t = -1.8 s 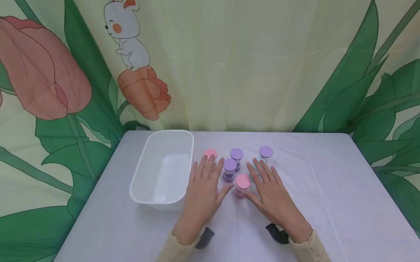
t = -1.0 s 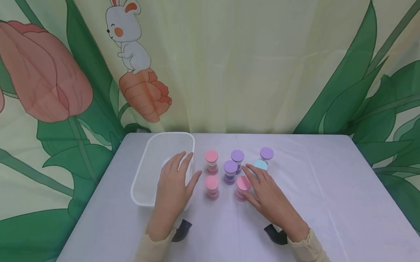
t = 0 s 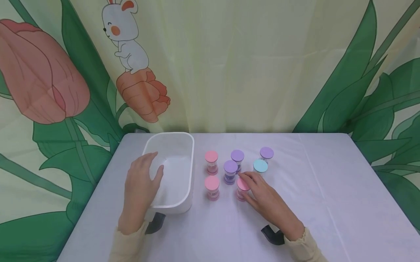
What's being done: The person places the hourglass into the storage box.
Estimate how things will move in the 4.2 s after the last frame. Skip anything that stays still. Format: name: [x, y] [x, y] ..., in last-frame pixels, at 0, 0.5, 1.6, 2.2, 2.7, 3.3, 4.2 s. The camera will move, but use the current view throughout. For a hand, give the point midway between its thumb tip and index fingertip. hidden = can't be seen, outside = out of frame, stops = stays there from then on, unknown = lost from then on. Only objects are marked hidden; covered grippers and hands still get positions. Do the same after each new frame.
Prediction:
pink hourglass: [242, 188] [242, 188] [242, 186] [240, 177] [235, 166] [222, 152] [197, 145]
left hand: [159, 161] [146, 161] [140, 160] stops
right hand: [242, 186] [242, 186] [241, 183] [241, 174] [235, 164] [221, 148] [195, 142]

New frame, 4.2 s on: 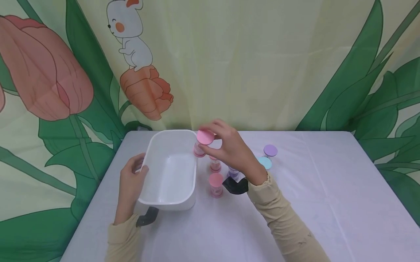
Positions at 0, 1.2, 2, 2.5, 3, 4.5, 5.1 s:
pink hourglass: [203, 143] [180, 143] [173, 144] [170, 145] [168, 150] [169, 154] [168, 154]
right hand: [201, 139] [177, 138] [167, 139] [165, 140] [162, 144] [166, 150] [165, 147]

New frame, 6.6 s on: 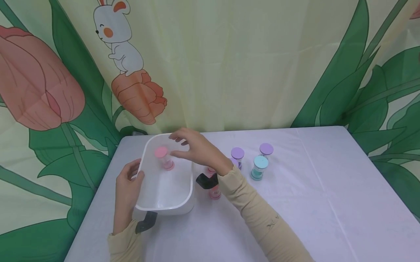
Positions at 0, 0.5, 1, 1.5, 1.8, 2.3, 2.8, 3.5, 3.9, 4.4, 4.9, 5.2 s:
pink hourglass: [215, 190] [215, 190] [215, 190] [215, 190] [215, 190] [215, 190] [214, 187] [214, 187] [214, 185] [212, 179] [210, 170] [209, 165]
right hand: [172, 148] [186, 155] [196, 162] [202, 171] [206, 175] [210, 180] [212, 184] [211, 184] [212, 183] [210, 175] [208, 167] [207, 161]

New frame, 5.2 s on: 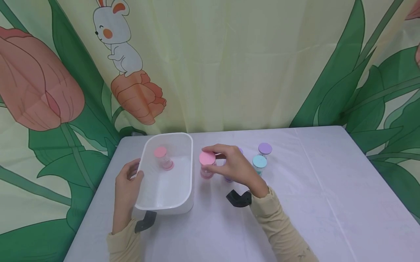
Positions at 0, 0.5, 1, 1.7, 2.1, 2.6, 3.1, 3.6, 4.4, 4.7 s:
pink hourglass: [207, 164] [204, 155] [197, 150] [181, 148] [174, 149] [173, 148] [171, 150] [171, 153] stops
right hand: [206, 161] [204, 151] [195, 146] [177, 143] [168, 142] [167, 142] [166, 144] [165, 146] stops

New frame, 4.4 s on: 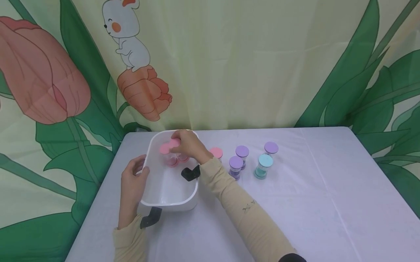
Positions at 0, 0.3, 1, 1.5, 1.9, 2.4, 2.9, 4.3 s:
right hand: [173, 144] [174, 145] [177, 146] [175, 144] [176, 141] [181, 140] [191, 142] [219, 152]

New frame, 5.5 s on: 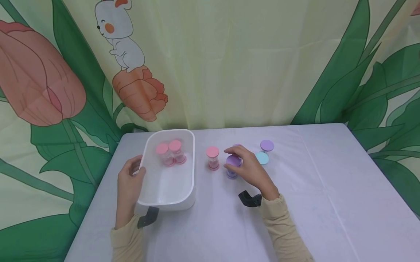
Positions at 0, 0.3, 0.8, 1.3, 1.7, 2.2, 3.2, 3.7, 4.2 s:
purple hourglass: [232, 167] [233, 168] [235, 169] [235, 171] [234, 172] [229, 168] [215, 158] [208, 151] [198, 147]
right hand: [227, 160] [229, 163] [233, 165] [234, 169] [233, 169] [228, 165] [213, 154] [206, 148] [195, 143]

